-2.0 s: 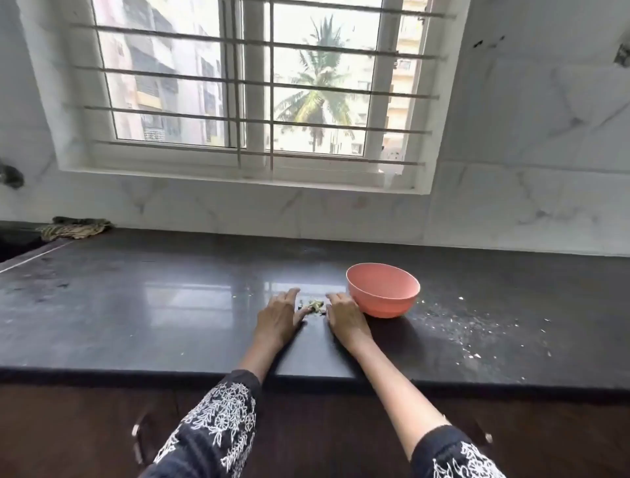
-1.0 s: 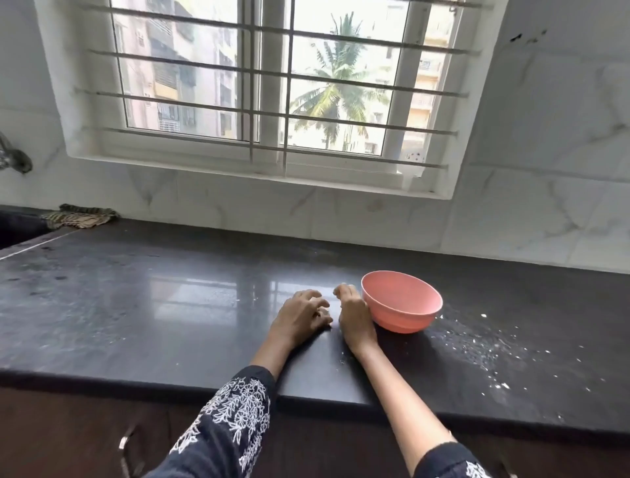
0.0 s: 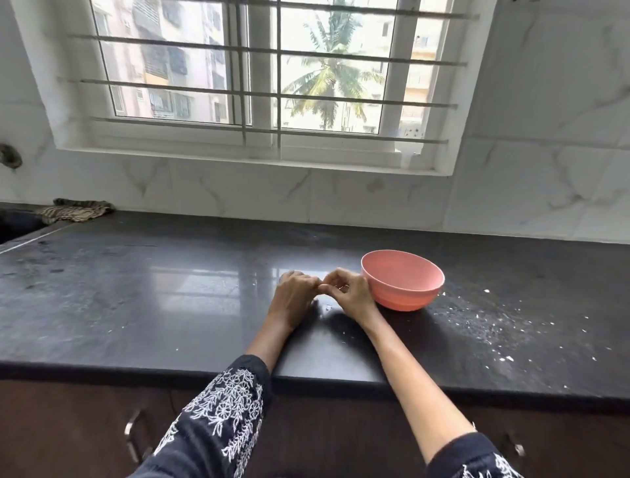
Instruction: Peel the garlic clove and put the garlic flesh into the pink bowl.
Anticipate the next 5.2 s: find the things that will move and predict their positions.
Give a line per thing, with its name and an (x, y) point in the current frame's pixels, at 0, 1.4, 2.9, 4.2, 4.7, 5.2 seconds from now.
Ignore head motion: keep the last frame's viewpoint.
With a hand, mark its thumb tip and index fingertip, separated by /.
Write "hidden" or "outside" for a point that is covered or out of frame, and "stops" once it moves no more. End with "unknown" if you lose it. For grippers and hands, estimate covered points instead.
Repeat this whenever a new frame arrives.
garlic clove: hidden (323, 266) (321, 272) (311, 268) (313, 276) (310, 271)
left hand: (318, 286)/(317, 289) (323, 266)/(323, 256) (318, 270)/(320, 274) (310, 265)/(313, 267) (313, 273)/(312, 272) (309, 269)/(312, 269)
right hand: (319, 288)/(324, 285) (324, 265)/(324, 263) (324, 268)/(322, 271) (314, 269)/(316, 277) (316, 275)/(315, 280) (333, 268)/(329, 274)

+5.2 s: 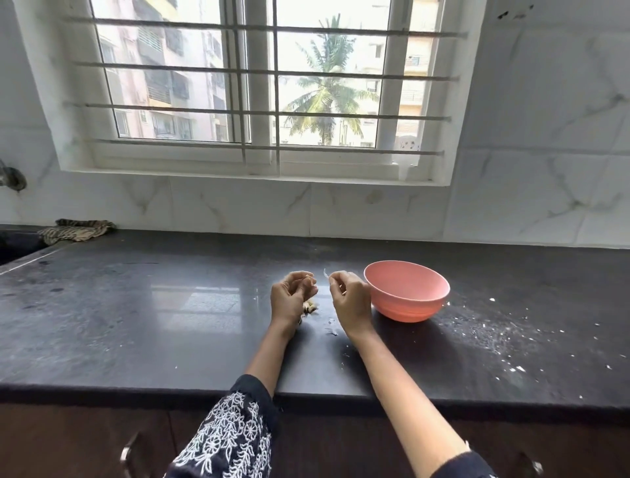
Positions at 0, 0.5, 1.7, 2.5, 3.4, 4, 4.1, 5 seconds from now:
left hand: (310, 281)/(312, 279) (317, 287)/(319, 285) (321, 288)/(322, 286) (310, 277)/(313, 275) (306, 283)/(316, 284) (319, 283)/(322, 281) (313, 278)/(315, 278) (312, 279)/(313, 274)
right hand: (334, 278)/(330, 285) (317, 282)/(317, 283) (326, 282)/(321, 286) (335, 291)/(329, 283) (317, 283)/(319, 285) (322, 281)/(323, 284) (316, 284)/(317, 287) (328, 278)/(328, 289)

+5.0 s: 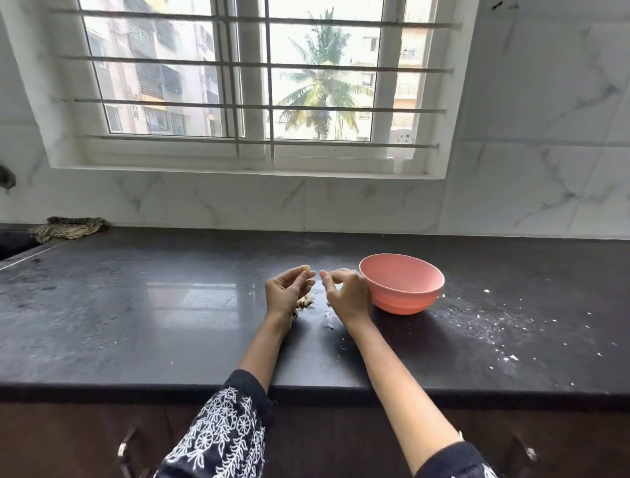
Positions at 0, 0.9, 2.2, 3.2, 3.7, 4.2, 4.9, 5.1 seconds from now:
garlic clove: (307, 269) (315, 279) (311, 277) (315, 279) (314, 279) (309, 278) (305, 278) (302, 275)
left hand: (307, 274)/(308, 269) (313, 280)/(316, 280) (312, 279)/(305, 267) (313, 283)/(315, 277) (311, 283)/(316, 280) (308, 278)/(315, 279) (305, 273)/(310, 276) (302, 271)/(307, 273)
right hand: (323, 273)/(323, 284) (318, 277)/(321, 279) (311, 278)/(316, 279) (316, 280)/(316, 285) (325, 280)/(316, 268) (305, 280)/(313, 281) (313, 286)/(312, 287) (322, 285)/(314, 284)

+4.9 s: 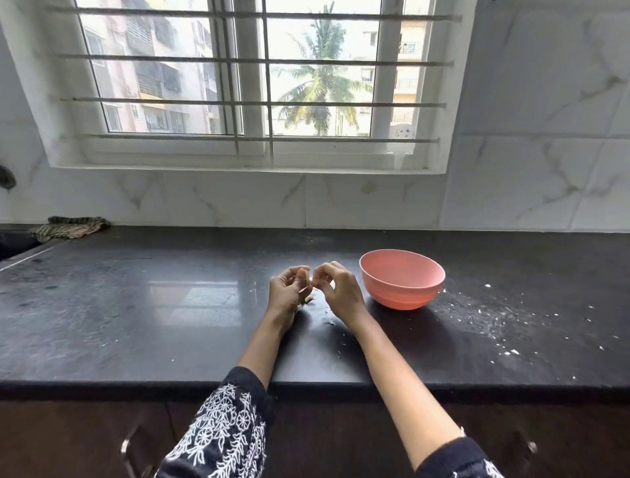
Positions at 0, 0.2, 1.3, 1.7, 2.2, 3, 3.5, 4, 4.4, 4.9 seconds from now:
left hand: (306, 270)/(310, 272) (302, 267)/(307, 269) (307, 271)/(309, 269) (304, 270)/(306, 267) (315, 275)/(314, 268) (317, 280)/(315, 271) (315, 277)/(313, 269) stops
right hand: (313, 282)/(313, 283) (323, 281)/(315, 281) (321, 279)/(318, 280) (331, 275)/(321, 279) (316, 272)/(317, 276) (319, 270)/(323, 276) (314, 278)/(313, 274) (319, 280)/(314, 279) (318, 280)/(313, 275) (318, 275)/(317, 276)

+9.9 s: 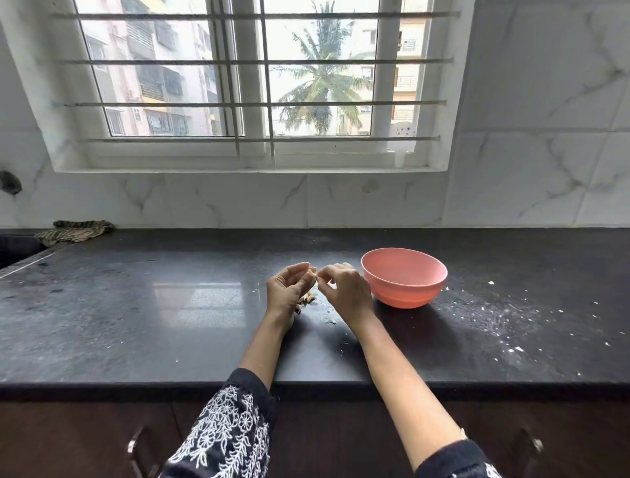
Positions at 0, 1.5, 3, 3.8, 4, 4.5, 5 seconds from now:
right hand: (318, 275)/(320, 282) (311, 277)/(315, 281) (319, 278)/(319, 274) (317, 272)/(317, 276) (317, 273)/(318, 278) (328, 275)/(322, 271) (316, 277)/(314, 269)

